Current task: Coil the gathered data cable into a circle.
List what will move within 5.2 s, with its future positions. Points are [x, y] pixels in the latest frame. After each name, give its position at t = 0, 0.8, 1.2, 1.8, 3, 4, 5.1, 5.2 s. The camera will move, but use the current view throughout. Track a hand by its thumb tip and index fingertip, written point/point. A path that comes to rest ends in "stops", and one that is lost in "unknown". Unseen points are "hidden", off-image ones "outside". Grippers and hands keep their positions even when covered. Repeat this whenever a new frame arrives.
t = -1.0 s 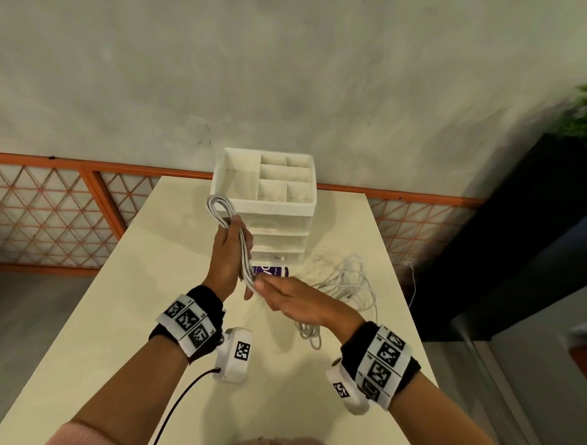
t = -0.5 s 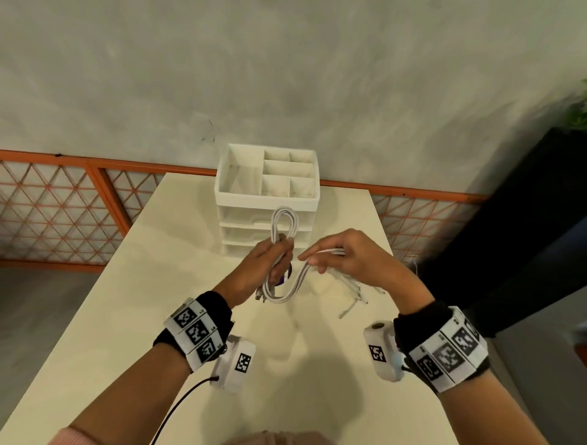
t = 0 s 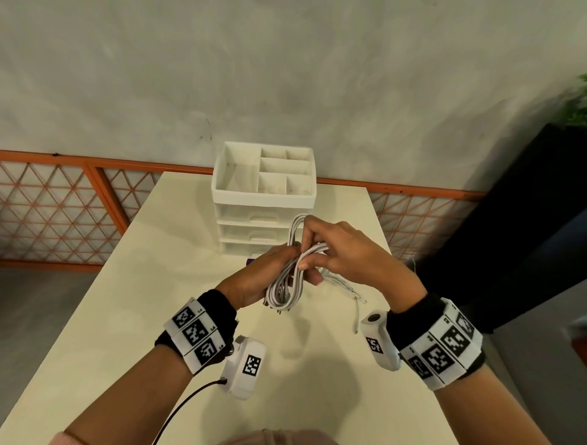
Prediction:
white data cable: [291, 273] [308, 269] [304, 256] [298, 251] [263, 239] [292, 252] [294, 283] [291, 279]
left hand: [303, 249]/[318, 268] [299, 236]/[319, 288] [311, 248]/[300, 273] [305, 237]/[306, 260] [269, 207]/[271, 221] [309, 232]/[321, 252] [326, 273]/[311, 295] [315, 261]/[305, 287]
right hand: [298, 263]/[307, 250] [303, 226]/[317, 226] [320, 212]/[333, 233] [311, 230]/[301, 266] [270, 287]/[258, 261] [294, 257]/[309, 233] [297, 242]/[317, 226] [318, 223]/[335, 230]

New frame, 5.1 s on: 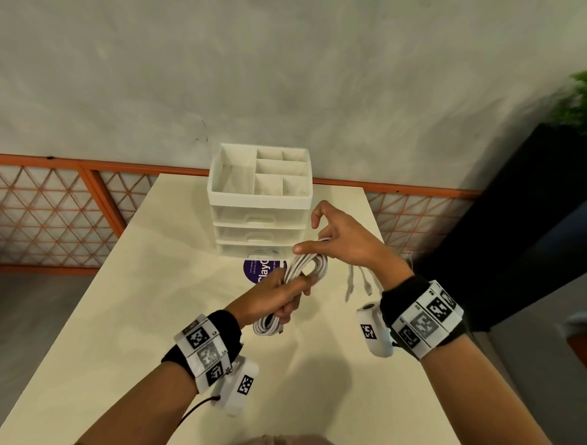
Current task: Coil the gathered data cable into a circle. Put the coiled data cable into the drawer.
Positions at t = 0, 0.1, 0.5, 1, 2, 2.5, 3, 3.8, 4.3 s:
white data cable: [291, 284] [288, 280] [297, 269] [281, 265] [310, 269] [310, 286] [298, 293] [284, 273] [297, 278]
left hand: [322, 274]/[308, 296] [311, 262]/[301, 288] [318, 248]/[317, 270] [299, 244]/[310, 249] [327, 249]/[324, 269] [318, 257]/[318, 248] [297, 238]/[292, 259] [285, 239]/[284, 250] [249, 228]/[265, 236]
right hand: [293, 244]/[313, 228] [313, 225]/[330, 231] [328, 232]/[323, 246] [304, 249]/[295, 234] [298, 285]/[294, 273] [299, 320]/[308, 323] [291, 315]/[296, 309] [280, 290]/[287, 285] [295, 291]/[298, 287]

